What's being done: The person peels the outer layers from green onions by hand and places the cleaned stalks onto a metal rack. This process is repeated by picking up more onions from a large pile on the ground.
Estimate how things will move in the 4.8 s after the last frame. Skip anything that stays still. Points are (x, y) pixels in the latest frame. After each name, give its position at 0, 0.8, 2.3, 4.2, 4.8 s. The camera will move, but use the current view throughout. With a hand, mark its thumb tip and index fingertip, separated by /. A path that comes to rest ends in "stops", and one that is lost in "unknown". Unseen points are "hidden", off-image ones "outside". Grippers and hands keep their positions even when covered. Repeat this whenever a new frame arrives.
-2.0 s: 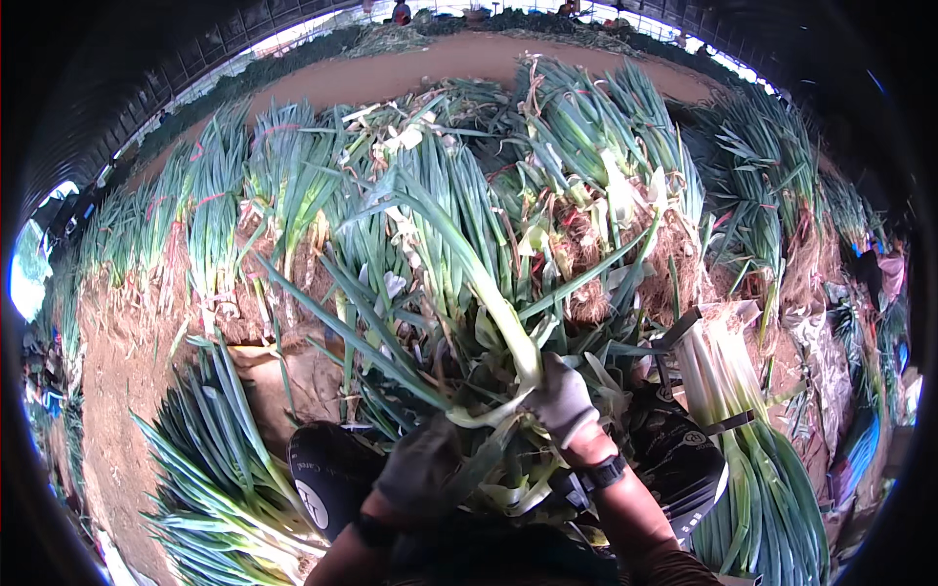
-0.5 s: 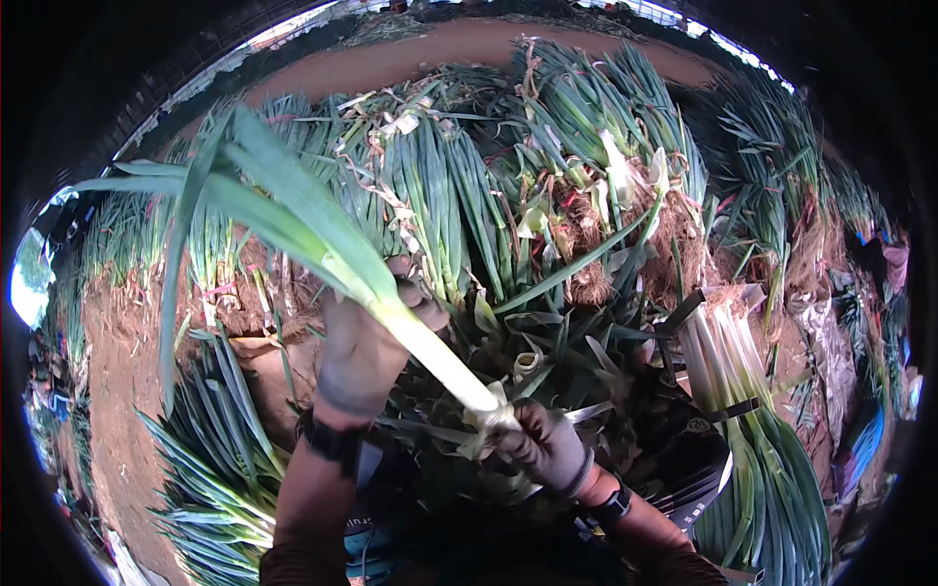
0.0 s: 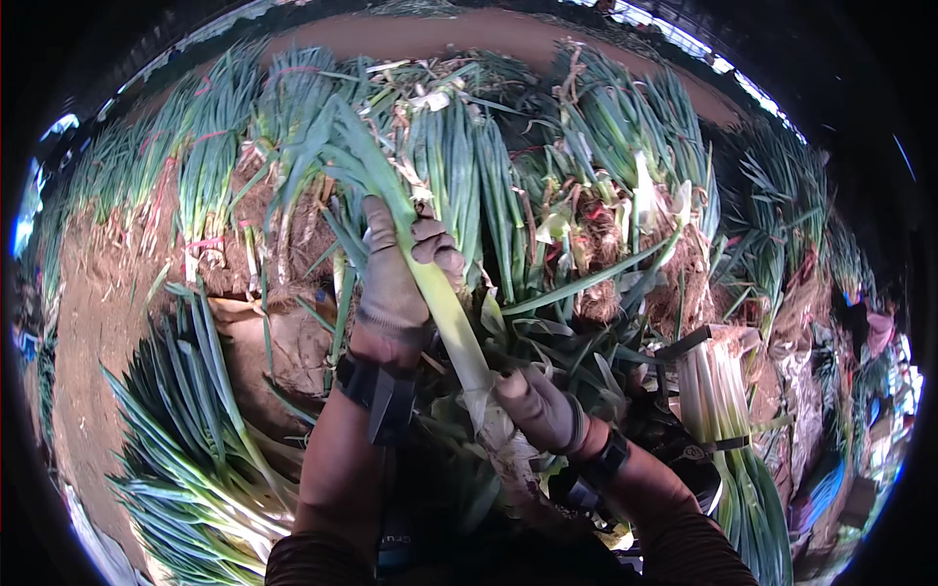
large green onion with a long white stalk: (431, 281) (303, 342) (314, 310) (252, 306) (340, 293)
left hand: (361, 197)/(418, 212) (239, 273)/(265, 280) (242, 250)/(265, 257) (187, 288)/(203, 293) (284, 269)/(280, 241)
right hand: (492, 383)/(468, 359) (527, 520)/(497, 502) (554, 469)/(542, 451) (526, 398)/(519, 381) (499, 386)/(520, 361)

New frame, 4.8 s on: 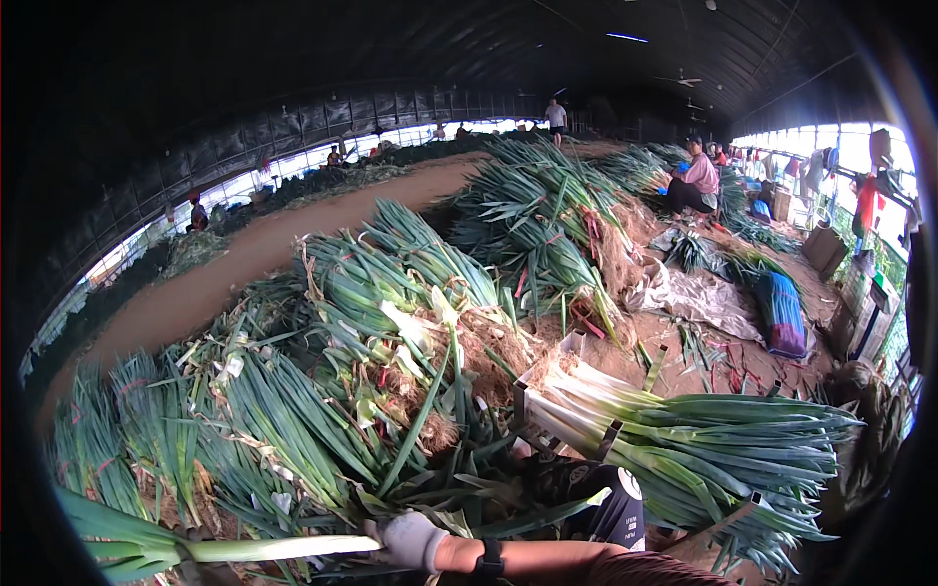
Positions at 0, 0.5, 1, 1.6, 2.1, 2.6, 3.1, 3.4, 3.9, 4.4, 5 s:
large green onion with a long white stalk: (234, 551) (256, 547) (292, 573) outside outside outside outside outside outside outside (352, 549)
left hand: (201, 550)/(190, 536) (212, 544)/(213, 525) (200, 574)/(195, 552) outside outside outside outside outside outside (260, 585)/(233, 575) outside
right hand: (370, 554)/(371, 531) (402, 547)/(400, 524) (439, 517)/(435, 506) (417, 515)/(414, 508) (348, 585)/(335, 575) outside outside (338, 531)/(336, 544) (468, 454)/(469, 459) outside (345, 510)/(330, 526)

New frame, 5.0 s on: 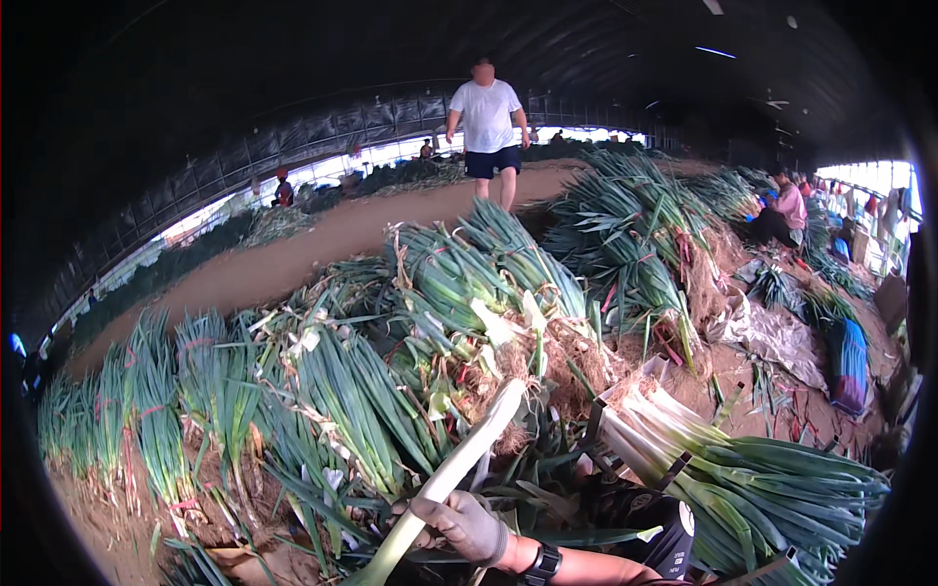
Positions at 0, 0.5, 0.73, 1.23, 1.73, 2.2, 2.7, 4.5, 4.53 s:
large green onion with a long white stalk: (403, 536) (504, 382) (691, 274) (758, 423) (723, 450) (696, 445) stops
left hand: outside (392, 518)/(333, 479) (449, 518)/(419, 486) (467, 531)/(460, 522) (449, 522)/(441, 513) (361, 497)/(370, 495) (360, 525)/(361, 514) (326, 520)/(335, 516) (328, 520)/(337, 517)
right hand: (417, 501)/(392, 512) (460, 493)/(458, 425) (737, 221)/(745, 200) (774, 448)/(768, 420) (748, 468)/(740, 452) (728, 458)/(724, 430) (705, 492)/(699, 471) (616, 459)/(607, 464) (616, 460)/(606, 465)

